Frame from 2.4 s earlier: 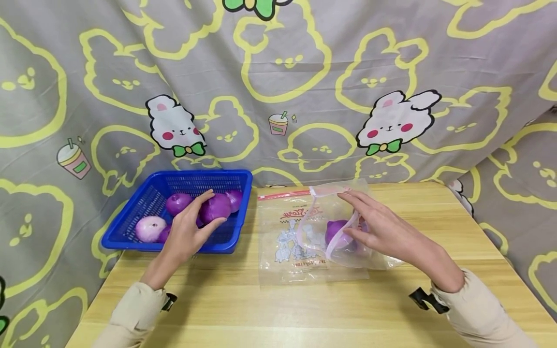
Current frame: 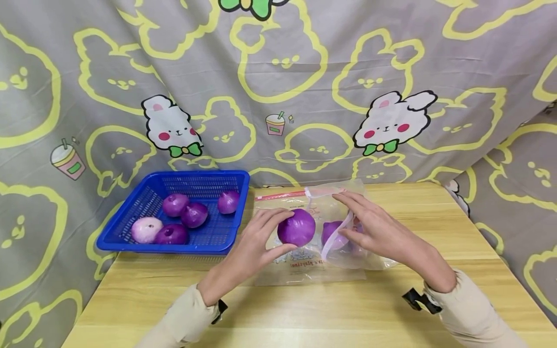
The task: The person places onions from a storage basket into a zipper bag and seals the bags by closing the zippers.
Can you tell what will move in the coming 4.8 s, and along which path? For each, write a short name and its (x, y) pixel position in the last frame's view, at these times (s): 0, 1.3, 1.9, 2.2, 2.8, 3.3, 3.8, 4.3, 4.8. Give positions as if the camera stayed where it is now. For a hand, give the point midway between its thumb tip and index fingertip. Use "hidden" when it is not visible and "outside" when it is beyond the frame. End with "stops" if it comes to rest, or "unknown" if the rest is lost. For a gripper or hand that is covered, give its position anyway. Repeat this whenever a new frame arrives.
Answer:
purple onion: (296, 228) (312, 236) (310, 238) (321, 242) (354, 225) (389, 233) (382, 254) (368, 250) (362, 248)
translucent zipper bag with lilac zipper: (343, 228) (343, 228) (339, 232) (338, 229) (365, 207) (374, 206) (366, 230) (359, 231) (357, 230)
left hand: (296, 232) (304, 240) (310, 221) (313, 205) (329, 174) (327, 198) (281, 229) (243, 227) (232, 209)
right hand: (339, 215) (342, 215) (342, 213) (352, 206) (393, 169) (395, 174) (363, 193) (353, 196) (348, 197)

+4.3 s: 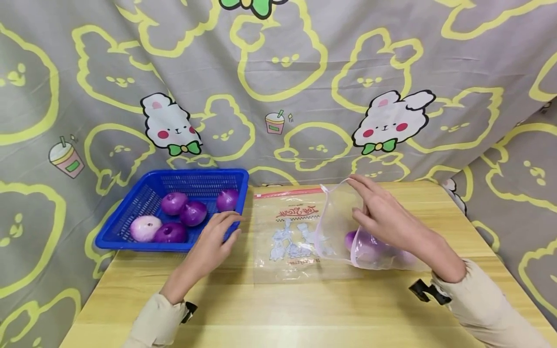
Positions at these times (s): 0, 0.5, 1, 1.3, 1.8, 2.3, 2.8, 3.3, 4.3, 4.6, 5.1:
purple onion: (367, 247) (361, 246) (359, 245) (358, 245) (365, 245) (363, 244) (363, 242) (368, 246) (356, 237) stops
purple onion: (228, 200) (228, 200) (229, 198) (229, 200) (228, 206) (225, 213) (222, 211) (216, 208) (274, 206) (296, 212) (310, 224)
translucent zipper bag with lilac zipper: (359, 228) (356, 227) (355, 228) (354, 230) (359, 228) (358, 227) (357, 226) (359, 229) (348, 222) stops
left hand: (243, 225) (232, 207) (230, 199) (234, 202) (230, 207) (228, 215) (223, 211) (218, 207) (280, 209) (301, 215) (316, 223)
right hand: (352, 194) (347, 195) (344, 196) (340, 200) (350, 197) stops

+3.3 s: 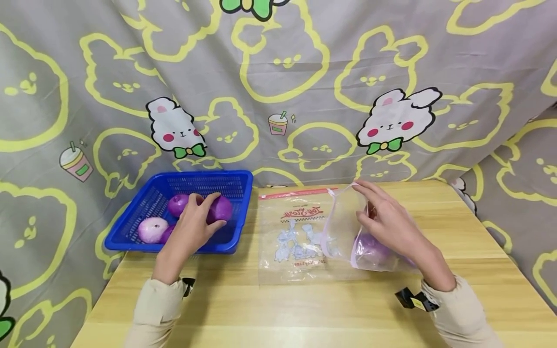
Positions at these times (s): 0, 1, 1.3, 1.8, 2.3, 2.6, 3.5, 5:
purple onion: (372, 247) (360, 238) (357, 240) (358, 242) (359, 240) (362, 240) hidden hidden
purple onion: (219, 210) (276, 209) (299, 214) (313, 226) (322, 233) (330, 236) (338, 223) (352, 216)
translucent zipper bag with lilac zipper: (364, 230) (352, 223) (351, 225) (351, 226) (352, 225) (353, 225) (357, 217) (358, 221)
left hand: (222, 208) (283, 210) (304, 216) (319, 225) (323, 228) (326, 237) (326, 235) (272, 217)
right hand: (356, 199) (357, 196) (355, 197) (356, 196) (360, 196) (360, 195) (376, 188) (367, 192)

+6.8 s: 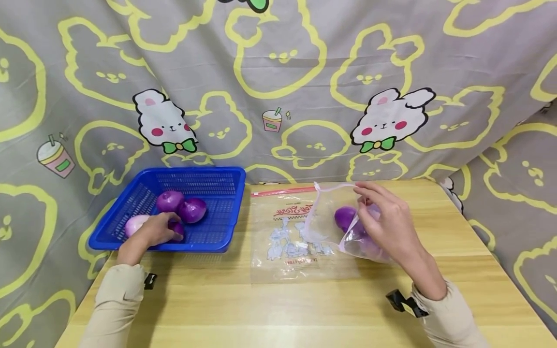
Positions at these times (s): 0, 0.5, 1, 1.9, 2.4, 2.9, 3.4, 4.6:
purple onion: (346, 218) (348, 216) (348, 215) (349, 215) (349, 215) (348, 216) (347, 219) (340, 237)
dark purple onion: (172, 230) (173, 226) (179, 205) (230, 201) (271, 195) (305, 212) (325, 224) (339, 261)
translucent zipper bag with lilac zipper: (351, 222) (352, 220) (353, 218) (355, 219) (357, 218) (355, 219) (356, 222) (347, 240)
left hand: (179, 231) (178, 223) (183, 204) (237, 203) (279, 198) (311, 216) (332, 231) (317, 210)
right hand: (363, 196) (361, 195) (360, 195) (360, 196) (360, 197) (359, 198) (359, 199) (375, 202)

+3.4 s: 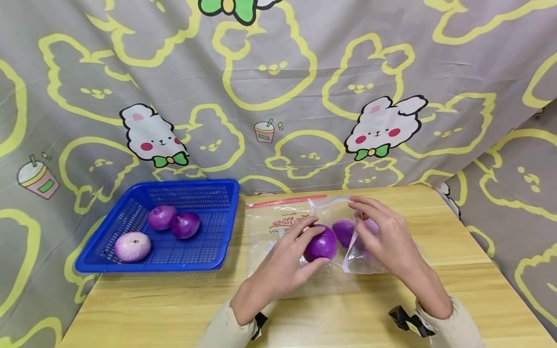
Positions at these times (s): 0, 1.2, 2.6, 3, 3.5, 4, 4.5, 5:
purple onion: (344, 233) (337, 256) hidden hidden hidden hidden hidden hidden
dark purple onion: (320, 244) (332, 285) hidden hidden hidden hidden hidden hidden
translucent zipper bag with lilac zipper: (353, 236) (344, 258) (319, 245) (316, 241) (323, 248) (323, 249) (327, 254) (325, 253)
left hand: (329, 246) (312, 227) (252, 217) (260, 220) (269, 222) (269, 228) (276, 237) (276, 237)
right hand: (355, 212) (371, 218) (402, 186) (381, 193) (271, 227) (273, 224) (283, 232) (286, 230)

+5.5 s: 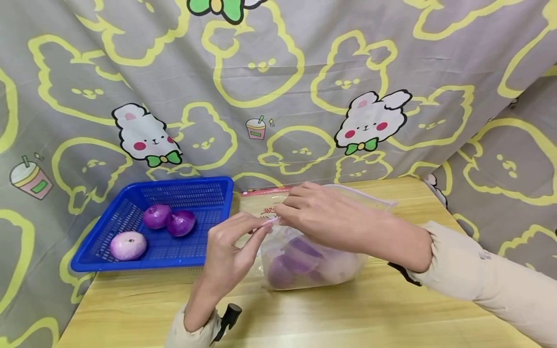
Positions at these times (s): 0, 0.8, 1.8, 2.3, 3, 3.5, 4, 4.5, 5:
translucent zipper bag with lilac zipper: (316, 242) (317, 244) (320, 247) (318, 246) (317, 245) (317, 244) (315, 243) (318, 245) (385, 255)
left hand: (271, 227) (273, 228) (270, 228) (268, 226) (265, 224) (261, 221) (254, 218) (253, 218) (284, 231)
right hand: (286, 222) (310, 223) (331, 218) (341, 216) (355, 212) (368, 206) (388, 202) (401, 210) (485, 207)

